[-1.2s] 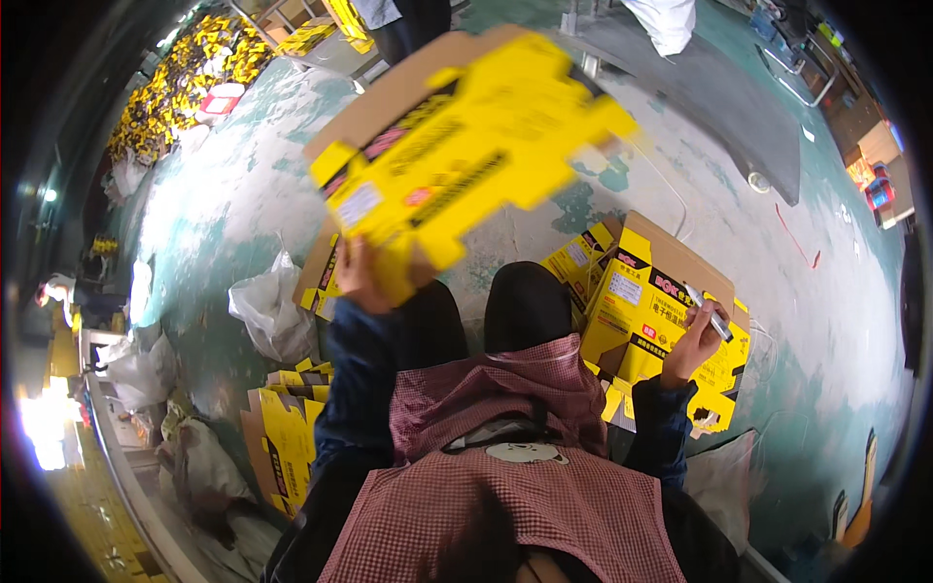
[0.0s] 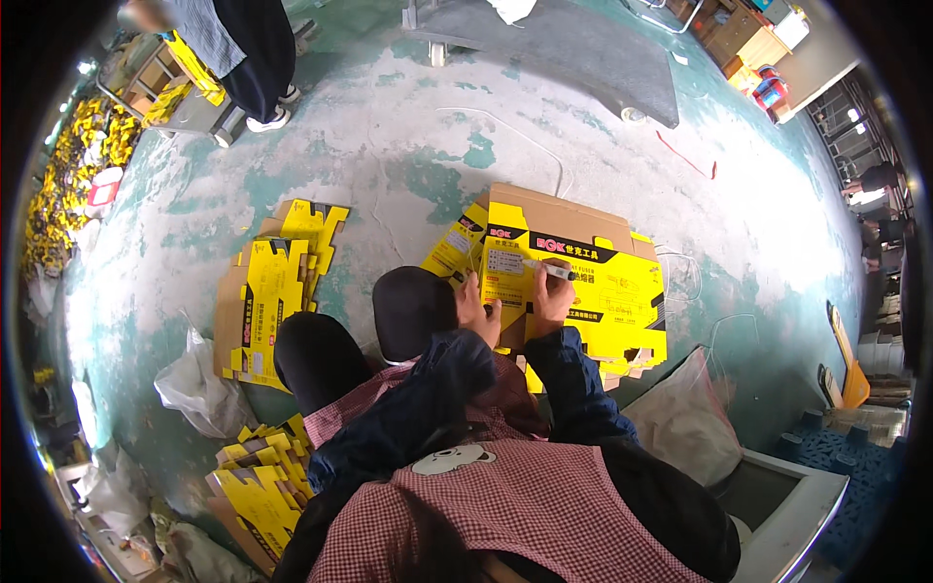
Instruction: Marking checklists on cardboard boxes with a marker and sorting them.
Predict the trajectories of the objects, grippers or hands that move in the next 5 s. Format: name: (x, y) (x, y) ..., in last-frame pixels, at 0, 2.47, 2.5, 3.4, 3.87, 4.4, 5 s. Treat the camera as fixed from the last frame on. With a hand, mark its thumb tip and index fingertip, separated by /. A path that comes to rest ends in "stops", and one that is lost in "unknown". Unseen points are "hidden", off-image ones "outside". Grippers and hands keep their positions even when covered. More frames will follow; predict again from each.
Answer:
white marker pen: (554, 270) (565, 269) (564, 267) (556, 269) (567, 261) (564, 248) (558, 267)
flat yellow cardboard box: (573, 280) (573, 280) (573, 280) (573, 269) (572, 264) (238, 229) (266, 309)
left hand: (495, 300)/(473, 269) (483, 284)/(478, 268) (479, 282)/(474, 268) (494, 287)/(475, 266) (498, 284)/(482, 269) (205, 342)/(195, 329) (336, 254)/(330, 235)
right hand: (543, 266)/(546, 264) (551, 260)/(553, 261) (548, 258)/(550, 258) (550, 261)/(544, 264) (563, 256)/(559, 252) (557, 245)/(560, 239) (546, 261)/(550, 261)

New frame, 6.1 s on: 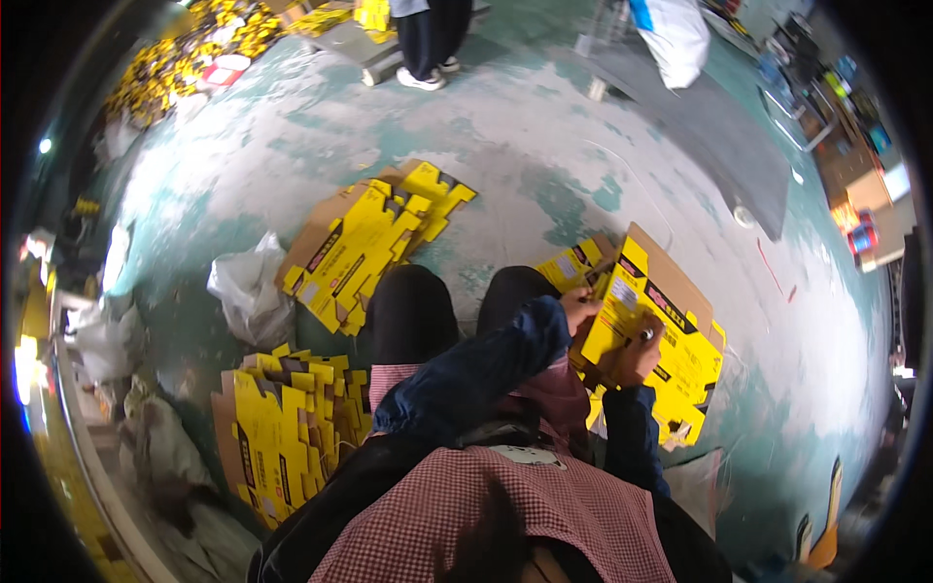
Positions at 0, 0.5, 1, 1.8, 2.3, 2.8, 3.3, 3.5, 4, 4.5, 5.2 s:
white marker pen: (644, 337) (674, 305) (637, 315) (654, 358) (637, 337) (620, 331) (635, 321) (674, 318) (635, 314) (651, 332) (642, 358)
flat yellow cardboard box: (653, 328) (500, 169) (351, 252) (351, 252) (351, 252) (351, 252) (351, 252) (351, 252) hidden hidden hidden
flat yellow cardboard box: hidden (648, 334) (648, 334) (653, 343) (651, 340) (651, 339) (656, 306) (603, 210) (331, 241) (350, 254) (350, 254)
flat yellow cardboard box: hidden hidden hidden hidden hidden hidden hidden (660, 342) (660, 342) (660, 342) (672, 326)
left hand: (603, 300)/(603, 293) (395, 239)/(383, 224) (291, 268)/(275, 257) (579, 324)/(586, 308) (582, 314)/(581, 299) (581, 317)/(576, 303) (587, 293)/(590, 278) (505, 229)/(504, 215) (270, 276)/(273, 262) (557, 293)/(556, 278) (592, 319)/(599, 313)
right hand: (640, 329)/(649, 317) (669, 301)/(670, 293) (630, 304)/(631, 305) (649, 369)/(661, 344) (632, 341)/(643, 323) (615, 339)/(623, 319) (631, 310)/(640, 297) (675, 317)/(677, 304) (629, 306)/(630, 307) (638, 312)/(644, 306) (641, 351)/(651, 340)

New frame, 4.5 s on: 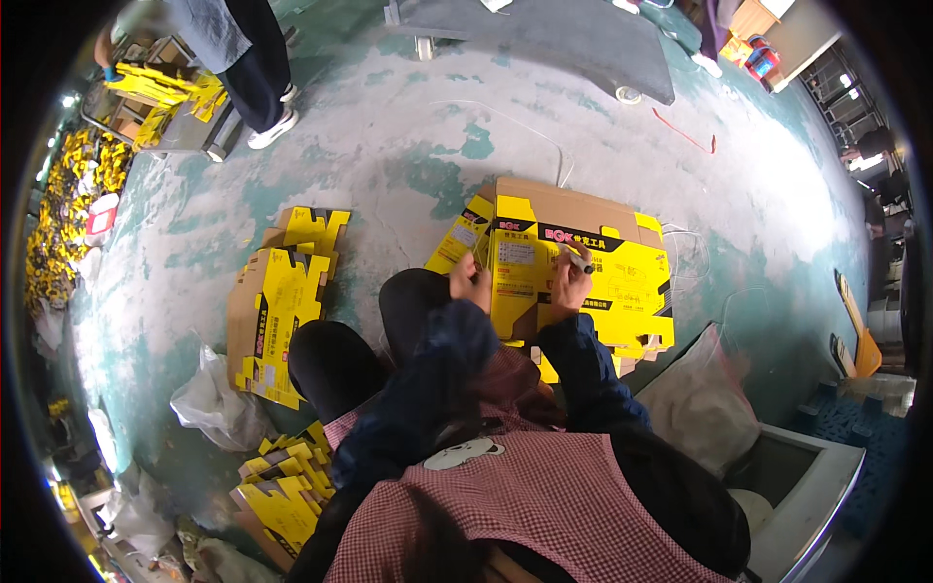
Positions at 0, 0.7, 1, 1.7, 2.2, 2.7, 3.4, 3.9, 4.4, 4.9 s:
white marker pen: (576, 259) (581, 288) (630, 274) hidden hidden hidden hidden (546, 265) (337, 353) (320, 365)
flat yellow cardboard box: (580, 270) (574, 262) (512, 235) (248, 360) stops
stack of flat yellow cardboard boxes: hidden hidden hidden (599, 273) (593, 265) (586, 281) (534, 280) (386, 351) (359, 354) (359, 344)
left hand: (462, 267)/(454, 253) (508, 276)/(513, 266) (453, 260)/(445, 243) (290, 285)/(286, 269) (520, 249)/(519, 252) (495, 246)/(502, 257) (333, 375)/(311, 342) (317, 462)/(309, 439) (331, 439)/(320, 445) (328, 432)/(326, 435)
right hand: (553, 246)/(557, 237) (577, 282)/(581, 266) (624, 266)/(629, 247) (685, 281)/(683, 290) (686, 294)/(673, 299) (680, 316)/(663, 321) (663, 321)/(659, 311) (536, 262)/(542, 237) (319, 363)/(321, 361) (304, 382)/(312, 372)

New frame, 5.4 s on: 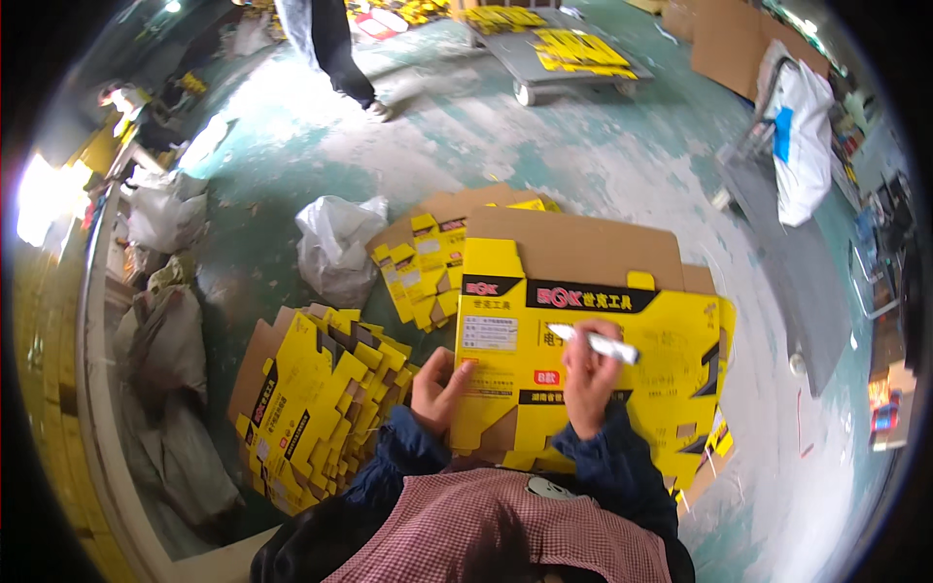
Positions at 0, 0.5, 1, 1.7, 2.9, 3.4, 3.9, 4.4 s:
white marker pen: (595, 343) (599, 364) (573, 368) (590, 370) (569, 374) (584, 372) (606, 411) (593, 405)
flat yellow cardboard box: (586, 343) (481, 203) (451, 255) (451, 255) hidden hidden hidden hidden
flat yellow cardboard box: hidden (599, 360) (599, 360) (604, 357) (451, 258) (451, 258) (451, 258) hidden
flat yellow cardboard box: hidden hidden hidden hidden (601, 362) (592, 363) (587, 336) (449, 216)
left hand: (465, 364)/(460, 370) (359, 279)/(372, 276) (428, 324)/(435, 320) (477, 364)/(477, 329) (421, 334)/(427, 321) (478, 348)/(479, 320) (446, 349)/(451, 348) (335, 256)/(340, 251)
right hand: (574, 339)/(581, 336) (579, 358)/(583, 353) (551, 361)/(561, 357) (567, 362)/(575, 358) (548, 366)/(562, 361) (570, 365)/(579, 359) (587, 404)/(604, 393) (569, 399)/(586, 387)

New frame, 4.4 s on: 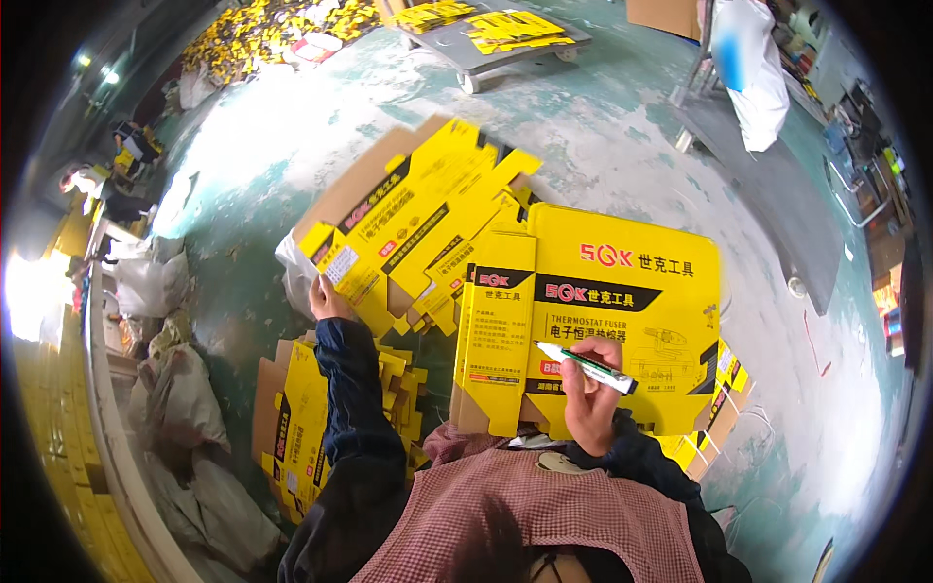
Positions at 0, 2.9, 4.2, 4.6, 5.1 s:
white marker pen: (586, 367) (586, 298) (544, 326) (553, 365) (525, 337)
flat yellow cardboard box: (415, 219) (397, 273) (397, 273) hidden hidden
flat yellow cardboard box: hidden (551, 325) (541, 316) (462, 252) (394, 257)
left hand: (318, 281)/(321, 275) (449, 339)/(442, 330) (459, 359)/(448, 338) (373, 324)/(362, 300) (334, 316)/(322, 309)
right hand: (561, 366)/(575, 351) (575, 300)/(570, 278) (523, 325)/(534, 317) (539, 359)/(542, 354) (509, 341)/(517, 332)

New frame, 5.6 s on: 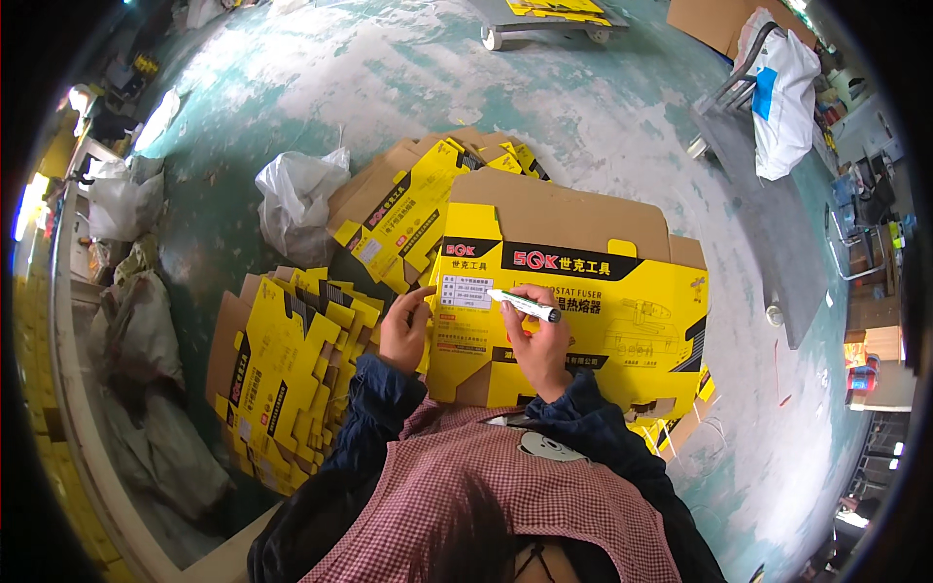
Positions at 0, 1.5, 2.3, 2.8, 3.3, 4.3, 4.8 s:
white marker pen: (525, 305) (564, 305) (571, 288) (531, 302) (523, 300) (544, 395) (544, 360)
flat yellow cardboard box: (569, 299) (574, 295) (388, 151) (415, 208) (415, 208) hidden hidden
flat yellow cardboard box: hidden hidden (572, 297) (572, 297) (572, 297) (423, 115) (396, 208)
left hand: (424, 305)/(432, 291) (420, 306)/(438, 296) (315, 222)/(326, 215) (400, 304)/(409, 294) (426, 306)/(433, 299) (305, 251)/(287, 224) (326, 245)/(313, 243)
right hand: (508, 306)/(519, 297) (550, 308)/(558, 291) (558, 289)/(568, 275) (508, 300)/(520, 294) (501, 300)/(514, 294) (512, 394)/(532, 373) (515, 355)/(531, 343)

